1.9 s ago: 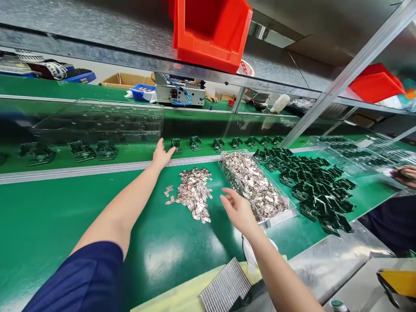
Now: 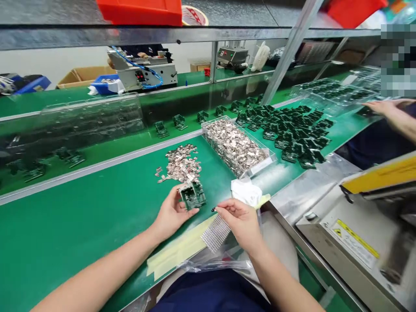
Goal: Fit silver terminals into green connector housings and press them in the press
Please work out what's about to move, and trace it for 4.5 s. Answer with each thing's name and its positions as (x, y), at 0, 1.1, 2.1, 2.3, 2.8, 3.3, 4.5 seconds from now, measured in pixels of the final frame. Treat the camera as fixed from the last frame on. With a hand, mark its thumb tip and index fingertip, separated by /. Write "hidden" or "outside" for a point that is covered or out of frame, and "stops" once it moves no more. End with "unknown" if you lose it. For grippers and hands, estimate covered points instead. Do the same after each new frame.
green connector housing: (192, 196) (222, 213) (231, 228) (237, 211) (242, 208) (236, 206) (357, 279)
left hand: (199, 208)/(188, 188) (218, 218)/(216, 205) (222, 227)/(220, 211) (229, 212)/(225, 198) (234, 209)/(232, 196) (233, 210)/(231, 195) (308, 257)/(324, 233)
right hand: (216, 210)/(217, 208) (225, 214)/(230, 211) (232, 226)/(238, 226) (246, 231)/(243, 234) (233, 231)/(229, 243) (247, 229)/(239, 228) (332, 294)/(350, 260)

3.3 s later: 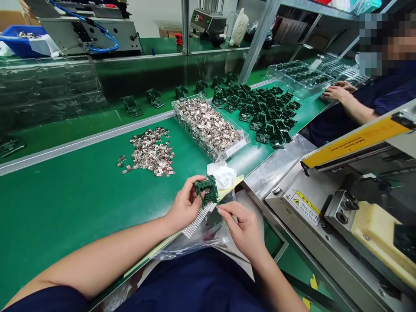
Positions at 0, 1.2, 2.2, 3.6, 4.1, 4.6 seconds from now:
green connector housing: (207, 191) (297, 239) outside hidden hidden hidden
green connector housing: (406, 241) (406, 241) (261, 214) (96, 113) (119, 111) (119, 111)
green connector housing: hidden hidden hidden (21, 134) (21, 134) (42, 142)
left hand: (206, 194)/(205, 180) (271, 228)/(286, 205) (282, 230)/(281, 207) (101, 113)/(81, 105) (52, 137)/outside (73, 148)/(39, 143)
right hand: (220, 211)/(212, 211) (287, 256)/(304, 226) outside unknown

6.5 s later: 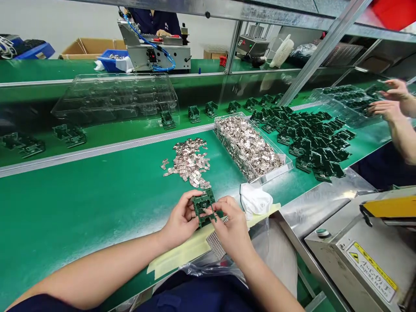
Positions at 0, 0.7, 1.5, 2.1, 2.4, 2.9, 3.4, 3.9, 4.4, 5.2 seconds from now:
green connector housing: (205, 207) (205, 210) (214, 221) (247, 217) (247, 213) (244, 212) (245, 220) (247, 221) (245, 223) (268, 244)
left hand: (206, 216)/(202, 196) (202, 210)/(202, 198) (215, 220)/(212, 208) (252, 220)/(240, 204) (244, 219)/(240, 202) (241, 219)/(238, 201) (242, 225)/(241, 209) (239, 224)/(241, 209) (240, 226)/(239, 210) (263, 243)/(257, 223)
right hand: (213, 210)/(208, 213) (212, 208)/(212, 212) (218, 220)/(222, 225) (251, 241)/(245, 244) (240, 235)/(236, 246) (244, 248)/(244, 246) (250, 225)/(248, 227) (249, 222)/(245, 227) (247, 222)/(246, 229) (274, 267)/(291, 232)

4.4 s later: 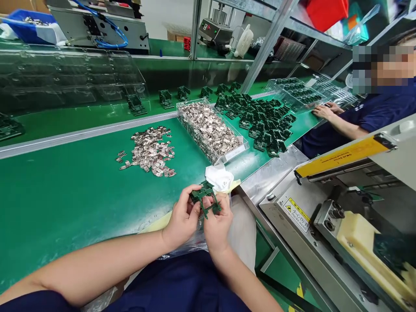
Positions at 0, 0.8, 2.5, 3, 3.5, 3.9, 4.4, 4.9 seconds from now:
green connector housing: (401, 259) (401, 259) (261, 220) (252, 203) (111, 102) (127, 104) stops
green connector housing: (205, 198) (223, 211) (413, 261) hidden hidden hidden hidden hidden
green connector housing: hidden hidden hidden (14, 118) (14, 118) (14, 118) (24, 117) (151, 180)
small silver terminal: hidden hidden hidden hidden hidden hidden (157, 141) (174, 186)
left hand: (201, 202)/(200, 189) (219, 212)/(216, 196) (263, 234)/(276, 217) (245, 215)/(261, 197) (119, 105)/(99, 93) (43, 134)/(14, 126) (50, 127)/(11, 113) (164, 193)/(150, 173)
right hand: (207, 197)/(206, 204) (227, 228)/(241, 197) unknown

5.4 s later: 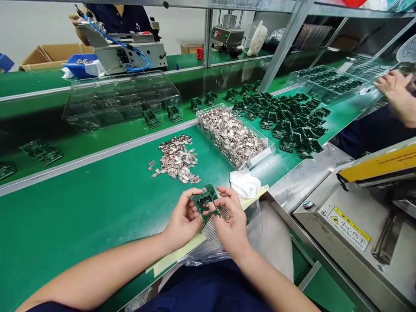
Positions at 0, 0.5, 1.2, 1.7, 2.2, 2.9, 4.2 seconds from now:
green connector housing: (206, 203) (207, 206) (208, 208) (206, 207) (210, 214) (237, 200) (248, 207)
left hand: (213, 218)/(202, 194) (204, 210)/(202, 197) (207, 211)/(204, 198) (207, 210)/(204, 197) (211, 215)/(208, 202) (237, 203)/(230, 189) (241, 210)/(243, 196)
right hand: (212, 207)/(210, 209) (212, 206)/(214, 206) (211, 210)/(218, 210) (209, 211)/(216, 210) (212, 215)/(221, 217) (240, 219)/(234, 225) (238, 224)/(234, 234)

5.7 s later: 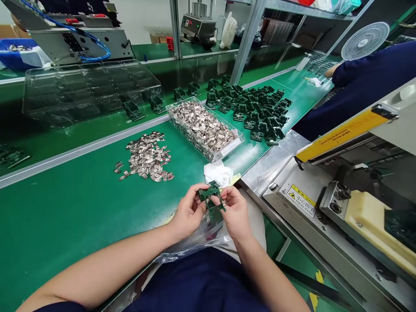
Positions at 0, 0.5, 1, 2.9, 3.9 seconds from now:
green connector housing: (402, 227) (402, 227) (392, 214) (111, 111) (135, 118)
green connector housing: (212, 196) (401, 277) outside hidden hidden
left hand: (209, 201)/(207, 188) (335, 247)/(342, 217) outside (119, 112)/(105, 110) (212, 211)/(220, 199)
right hand: (216, 196)/(222, 198) outside outside unknown

